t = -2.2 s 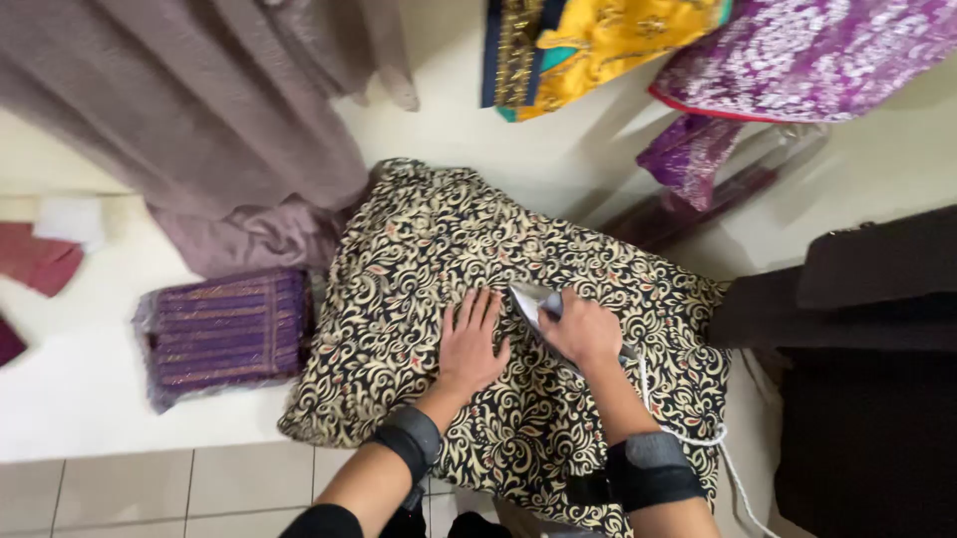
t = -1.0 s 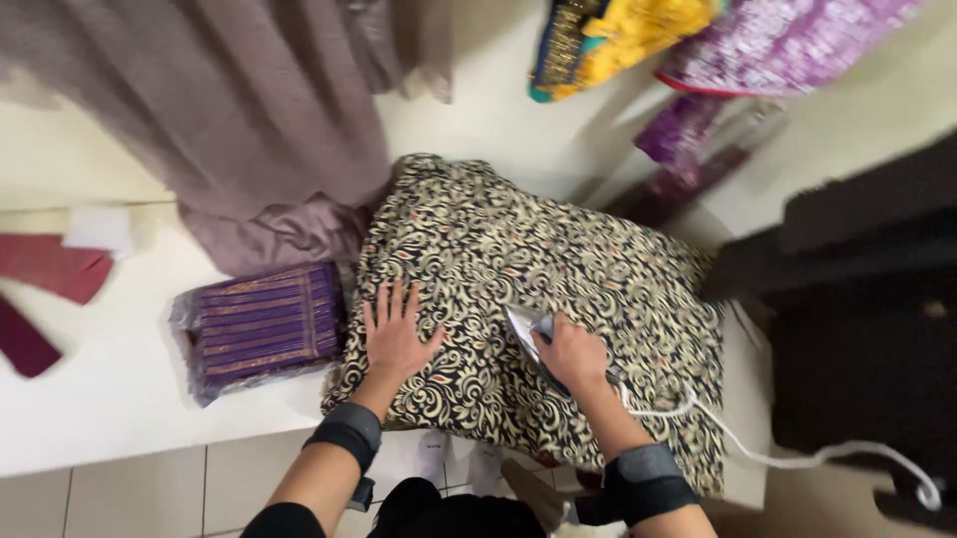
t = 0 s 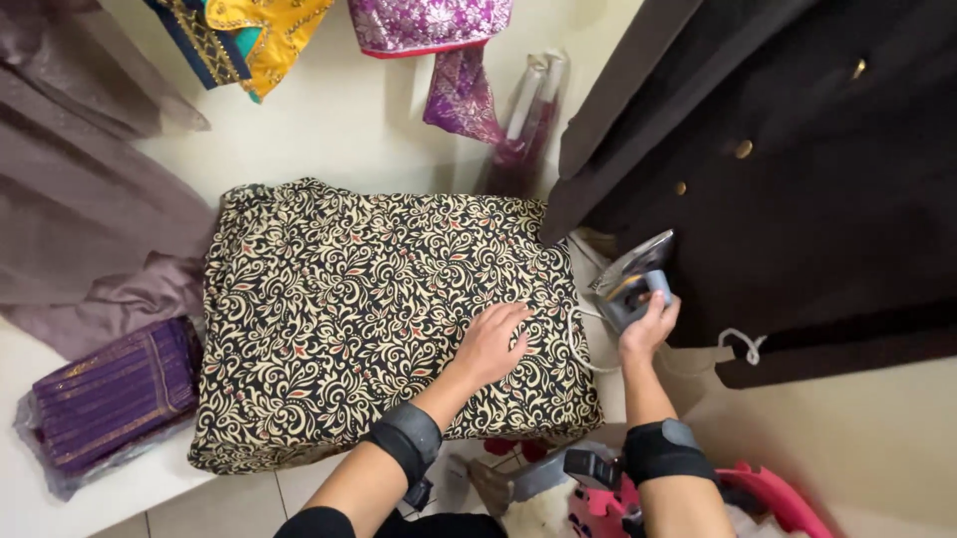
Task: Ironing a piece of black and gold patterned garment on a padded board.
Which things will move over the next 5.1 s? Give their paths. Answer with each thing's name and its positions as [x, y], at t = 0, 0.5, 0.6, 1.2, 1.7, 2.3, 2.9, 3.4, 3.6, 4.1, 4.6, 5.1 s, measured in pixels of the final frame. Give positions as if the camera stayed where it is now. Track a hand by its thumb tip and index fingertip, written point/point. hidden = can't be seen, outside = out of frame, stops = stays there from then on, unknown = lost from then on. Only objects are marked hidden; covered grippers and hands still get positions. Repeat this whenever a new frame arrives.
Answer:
blue-gray clothes iron: [632, 284] [629, 279] [631, 279] [613, 273] stops
black and gold patterned garment: [392, 321] [392, 321] [392, 321] [402, 300] [397, 301] [392, 287] [394, 281] [390, 302] [367, 294] [364, 294] [372, 295] [362, 300]
left hand: [524, 335]/[531, 311] [480, 354]/[487, 341] [469, 365]/[475, 349] [318, 490]/[322, 465] outside outside/[405, 526] outside/[345, 535] [266, 530]/[251, 508] [244, 493]/[225, 482] [256, 461]/[237, 451] [252, 466]/[256, 466] [249, 507]/[246, 528]
right hand: [659, 289]/[650, 293] [643, 293]/[643, 290] [637, 294]/[656, 293] [557, 425]/[569, 423] [498, 490]/[499, 477] [551, 425]/[578, 413] [554, 390]/[565, 384] [464, 430]/[494, 405] [404, 440]/[424, 408] [329, 469]/[338, 431] [322, 472]/[330, 436] [341, 485]/[366, 452]

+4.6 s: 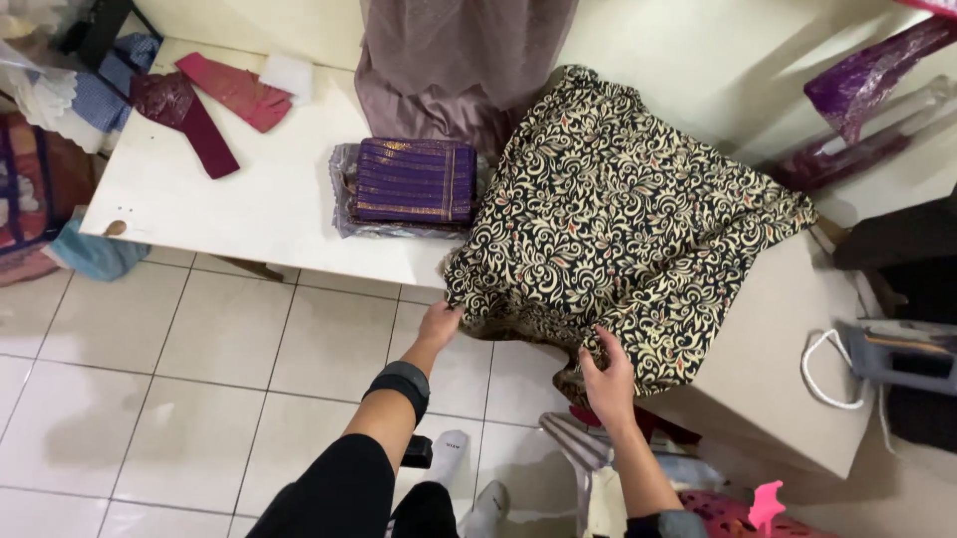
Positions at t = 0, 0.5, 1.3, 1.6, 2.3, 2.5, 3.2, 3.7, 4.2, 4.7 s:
black and gold patterned garment: [621, 236] [621, 240] [622, 245] [623, 250] [624, 257] [625, 259] [625, 248] [619, 249] [607, 237] [609, 236]
left hand: [465, 310]/[458, 312] [469, 339]/[460, 353] [449, 351]/[449, 330] [453, 352]/[455, 334] [520, 376]/[487, 340] [525, 396]/[489, 334] [535, 382]/[498, 312] [485, 363]/[467, 329] [457, 326]/[451, 316] [461, 316]/[453, 308]
right hand: [582, 348]/[597, 325] [576, 369]/[593, 358] [573, 381]/[564, 363] [571, 388]/[563, 366] [530, 395]/[568, 364] [534, 382]/[551, 371] [528, 393]/[549, 364] [534, 371]/[554, 350] [542, 355]/[564, 341] [534, 354]/[555, 339]

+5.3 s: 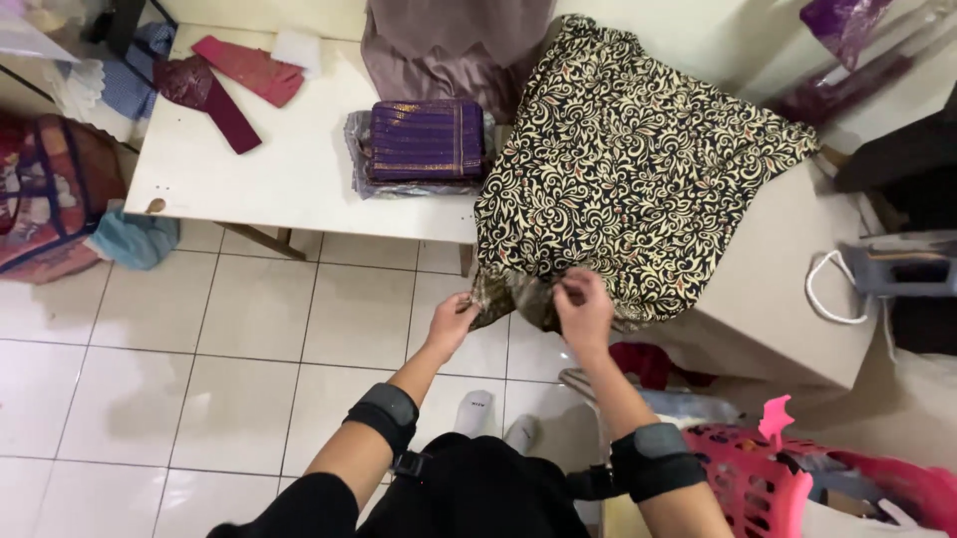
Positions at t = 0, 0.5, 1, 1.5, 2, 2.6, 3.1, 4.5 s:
black and gold patterned garment: [625, 179] [641, 188] [636, 189] [639, 193] [638, 191] [632, 188] [625, 192] [613, 194]
left hand: [481, 305]/[472, 295] [524, 310]/[509, 293] [537, 318]/[526, 293] [540, 314]/[531, 296] [537, 315]/[532, 298] [541, 304]/[532, 294] [537, 304]/[527, 296] [518, 318]/[501, 295]
right hand: [555, 290]/[569, 272] [538, 307]/[549, 283] [545, 311]/[563, 286] [553, 322]/[558, 291] [553, 324]/[558, 290] [577, 326]/[586, 306] [538, 335]/[568, 319] [544, 294]/[550, 287]

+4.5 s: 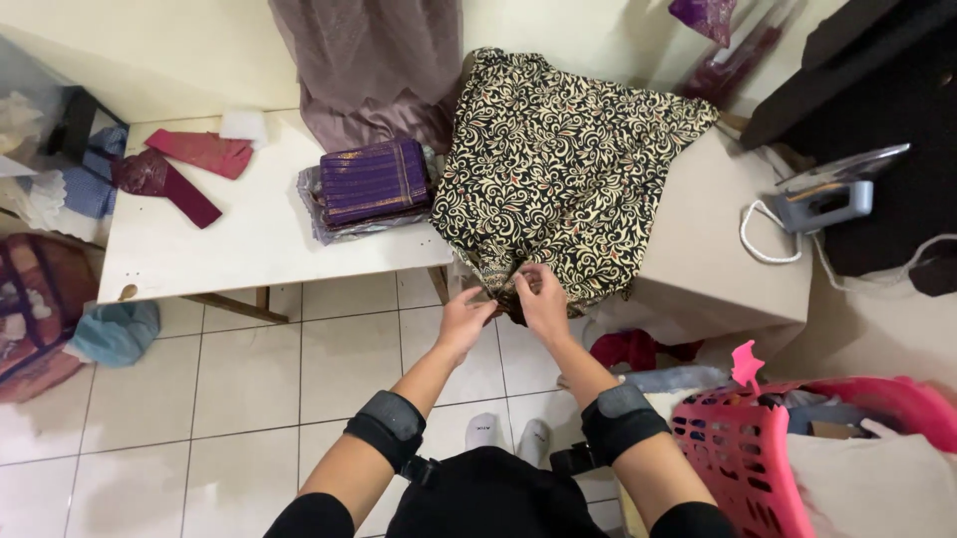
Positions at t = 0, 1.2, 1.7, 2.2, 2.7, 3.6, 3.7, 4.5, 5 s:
black and gold patterned garment: [556, 176] [569, 156] [573, 150] [571, 148] [578, 146] [635, 155] [637, 161] [651, 162] [649, 165]
left hand: [497, 303]/[479, 289] [493, 294]/[484, 289] [492, 285]/[483, 278] [496, 285]/[488, 279] [498, 287]/[492, 280] [596, 260]/[601, 250] [599, 265]/[606, 255] [593, 269]/[595, 257] [595, 271]/[593, 256]
right hand: [515, 276]/[521, 270] [471, 193]/[467, 180] [449, 192]/[444, 189] [475, 179]/[477, 176] [503, 179]/[485, 168] [716, 181]/[705, 177] [715, 209]/[705, 197] [599, 281]/[607, 268] [604, 277]/[603, 269]

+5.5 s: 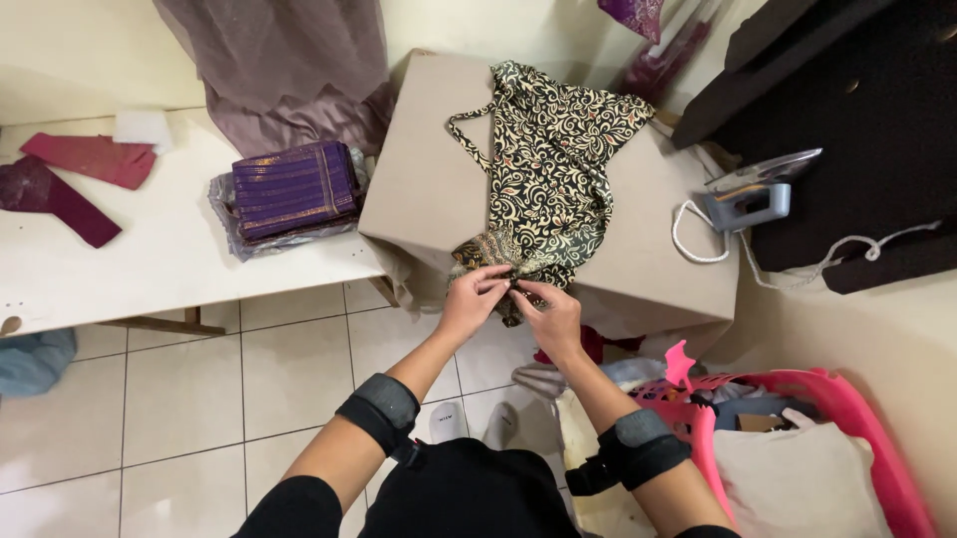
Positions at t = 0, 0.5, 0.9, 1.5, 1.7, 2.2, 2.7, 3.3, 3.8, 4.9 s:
black and gold patterned garment: [550, 176] [552, 178] [551, 176] [546, 175] [545, 171] [546, 177] [560, 188] [561, 181] [549, 175] [545, 212]
left hand: [506, 287]/[509, 266] [499, 294]/[512, 264] [495, 296]/[498, 267] [498, 320]/[461, 274] [481, 313]/[449, 279] [466, 304]/[463, 289] [514, 310]/[500, 290] [500, 287]/[499, 278] [449, 274]/[433, 245] [430, 351]/[431, 338]
right hand: [515, 295]/[519, 284] [513, 292]/[517, 284] [527, 276]/[527, 270] [558, 199]/[558, 196] [577, 173]/[578, 174] [613, 206]/[615, 206] [665, 234]/[671, 236] [700, 228]/[707, 232] [655, 218]/[661, 221] [645, 323]/[647, 315]

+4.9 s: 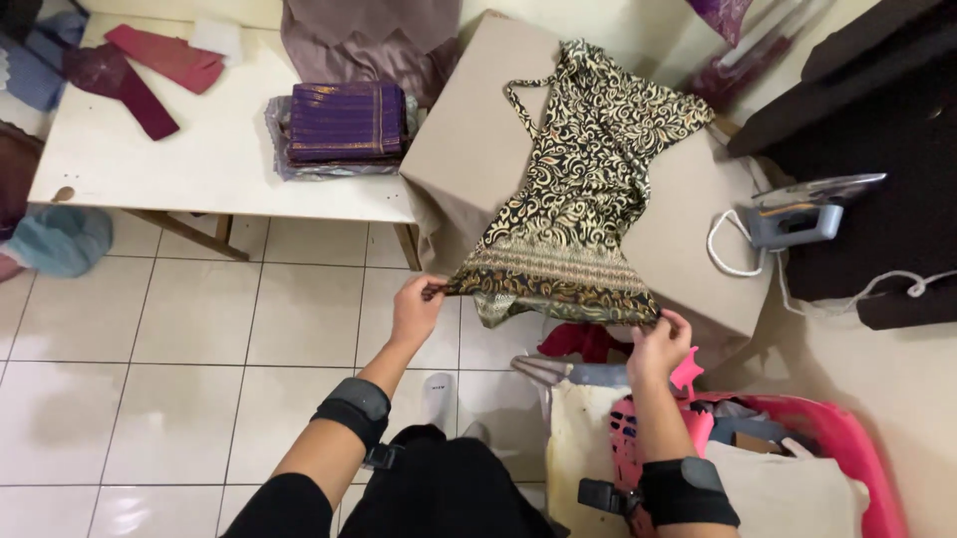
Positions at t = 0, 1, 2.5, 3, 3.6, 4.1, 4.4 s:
black and gold patterned garment: [586, 182] [576, 192] [593, 151] [616, 135] [606, 135] [623, 74] [622, 109]
left hand: [443, 297]/[446, 284] [443, 317]/[447, 308] [540, 100]/[530, 75] [599, 64]/[593, 66] [538, 39]/[529, 32] [532, 59]/[533, 55] [575, 73]/[568, 81]
right hand: [662, 318]/[667, 310] [597, 341]/[603, 343] [608, 100]/[618, 93] [617, 59]/[600, 76] [570, 93]/[571, 93] outside/[580, 3] [648, 6]/[643, 16]

